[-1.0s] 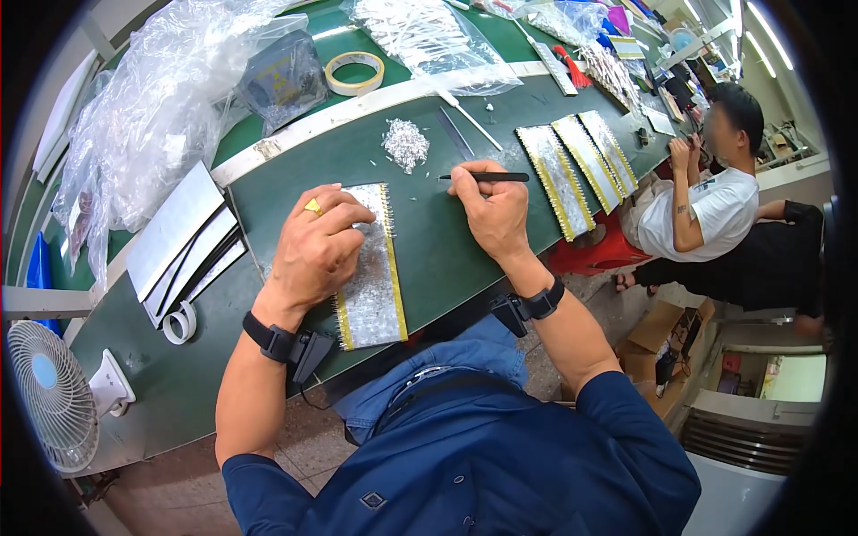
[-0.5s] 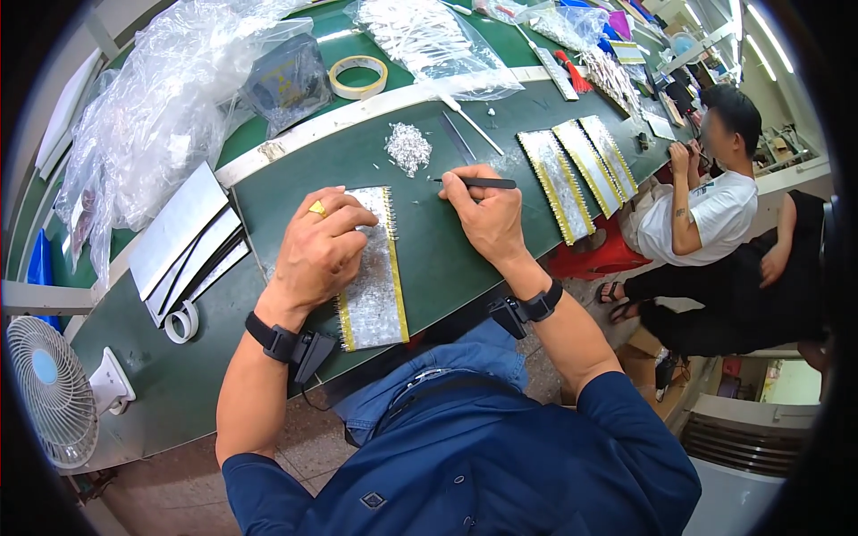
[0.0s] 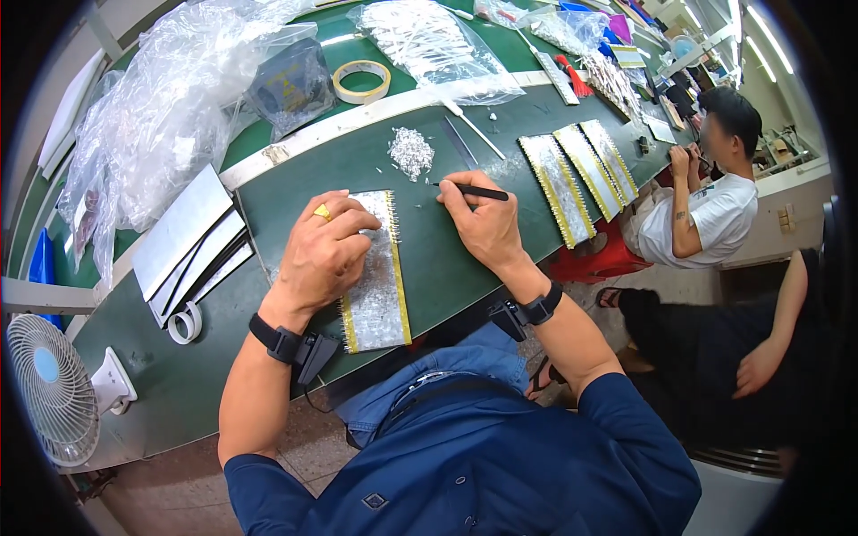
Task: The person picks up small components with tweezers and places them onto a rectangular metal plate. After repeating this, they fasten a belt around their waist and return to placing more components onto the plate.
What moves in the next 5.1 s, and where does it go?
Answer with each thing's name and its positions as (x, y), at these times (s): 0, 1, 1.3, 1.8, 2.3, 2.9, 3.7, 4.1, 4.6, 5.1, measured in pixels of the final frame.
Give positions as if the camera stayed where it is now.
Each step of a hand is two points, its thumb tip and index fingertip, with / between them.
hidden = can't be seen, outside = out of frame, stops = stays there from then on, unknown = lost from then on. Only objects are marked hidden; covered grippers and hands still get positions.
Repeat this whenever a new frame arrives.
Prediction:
black tweezers: (472, 190) (441, 201) (441, 201) (475, 186) (494, 180) (452, 266) (428, 295) (427, 294) (477, 203) (468, 193)
left hand: (362, 245)/(355, 252) (363, 270)/(352, 270) (365, 276)/(353, 272) (366, 271)/(352, 272) (366, 255)/(353, 261) (364, 257)/(352, 260) (380, 243)/(359, 236) (383, 245)/(361, 236) (383, 244)/(360, 235) (380, 240)/(363, 229)
right hand: (443, 187)/(447, 184) (416, 223)/(415, 222) (414, 224)/(414, 225) (447, 194)/(445, 200) (465, 176)/(464, 183) (437, 253)/(437, 238) (423, 291)/(409, 272) (424, 290)/(407, 271) (444, 200)/(444, 208) (438, 186)/(436, 199)

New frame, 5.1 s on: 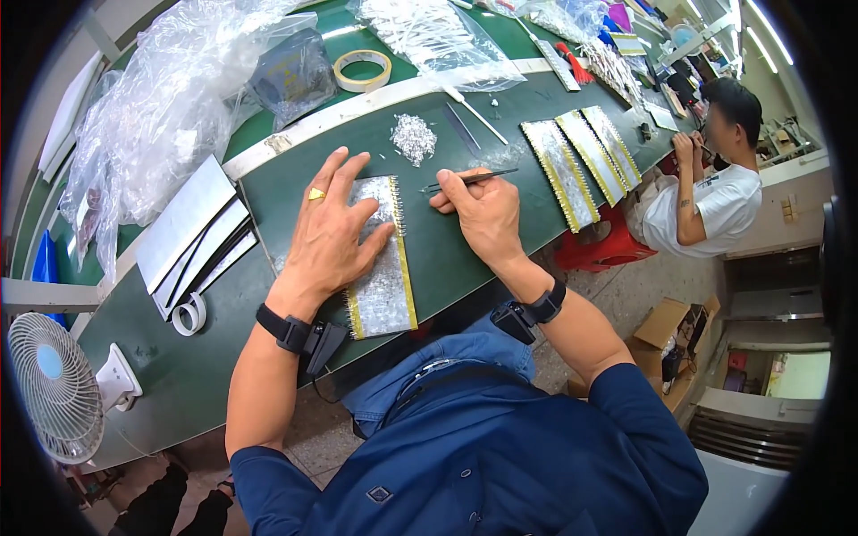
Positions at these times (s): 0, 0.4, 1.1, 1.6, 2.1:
black tweezers: (472, 180) (472, 182) (445, 273) (448, 273) (456, 257)
left hand: (384, 228)/(367, 217) (387, 222)/(369, 215) (389, 223)/(371, 210) (399, 240)/(382, 241) (391, 239)/(393, 234)
right hand: (441, 173)/(440, 186) (445, 180)/(440, 191) (425, 262)/(423, 252) (423, 257)/(423, 247) (425, 250)/(427, 240)

